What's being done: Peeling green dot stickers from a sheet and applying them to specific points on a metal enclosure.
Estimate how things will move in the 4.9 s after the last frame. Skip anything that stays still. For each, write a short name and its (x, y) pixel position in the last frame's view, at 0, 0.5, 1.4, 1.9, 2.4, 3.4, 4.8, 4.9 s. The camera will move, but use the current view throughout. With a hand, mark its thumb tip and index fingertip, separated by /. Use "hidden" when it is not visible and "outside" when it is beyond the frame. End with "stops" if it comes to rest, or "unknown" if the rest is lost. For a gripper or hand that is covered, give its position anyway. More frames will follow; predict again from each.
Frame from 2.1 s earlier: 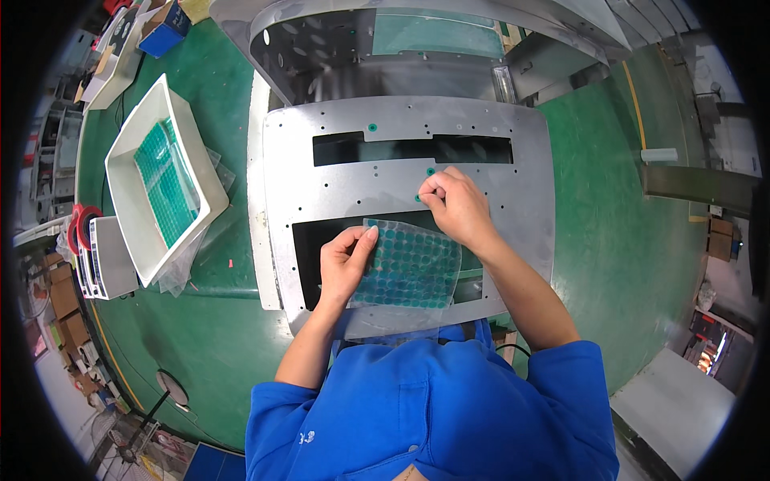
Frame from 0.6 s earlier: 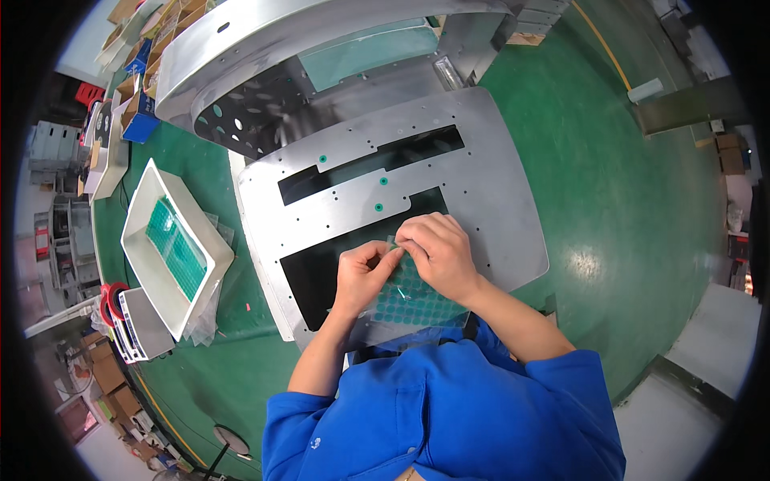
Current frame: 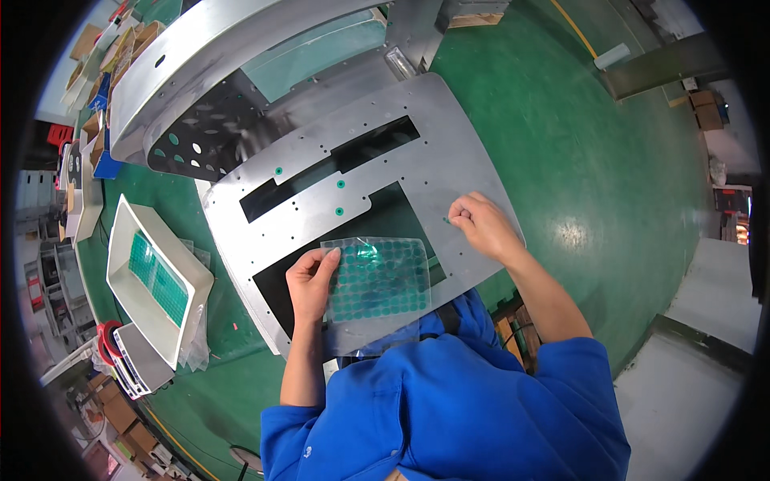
clear sheet of green dot stickers: (377, 280) (378, 282) (384, 297) (380, 365) (384, 393) (386, 374) (375, 369) (375, 369)
green dot sticker: hidden hidden hidden hidden hidden (394, 342) (395, 291) (394, 291)
left hand: (336, 253)/(336, 255) (335, 255)/(337, 259) (333, 280)/(333, 281) (350, 354)/(345, 356) (358, 383)/(352, 383) (360, 361)/(357, 362) (347, 362)/(344, 360) (346, 363)/(344, 361)
right hand: (458, 220)/(459, 219) (452, 217)/(453, 215) (446, 218)/(453, 202) (386, 347)/(381, 334) (394, 368)/(388, 361) (401, 343)/(401, 338) (400, 289)/(401, 286) (400, 289)/(401, 286)

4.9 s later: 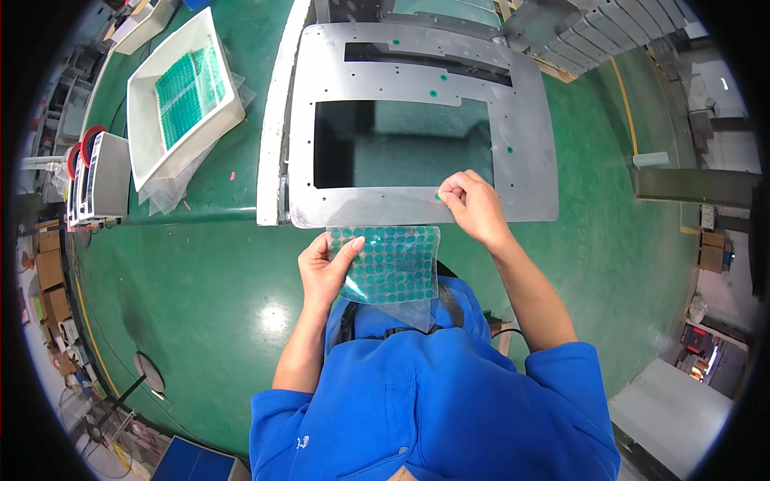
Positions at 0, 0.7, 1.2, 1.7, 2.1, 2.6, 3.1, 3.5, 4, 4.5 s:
clear sheet of green dot stickers: (385, 263) (357, 254) (321, 236) (317, 239) (317, 237) (318, 236) (323, 238) (327, 240) (327, 247) (320, 266)
green dot sticker: hidden (369, 213) (320, 143) stops
left hand: (357, 241)/(354, 240) (328, 236)/(325, 232) (285, 229)/(282, 226) (283, 232)/(281, 230) (283, 229)/(281, 226) (284, 228)/(282, 224) unknown
right hand: (444, 195)/(445, 193) (379, 216)/(378, 210) (329, 143)/(330, 141) (325, 142)/(328, 140) (326, 142)/(328, 140) (325, 142)/(328, 140) (324, 140)/(327, 141) (324, 140)/(327, 139) (322, 140)/(323, 130) (317, 136)/(328, 127)

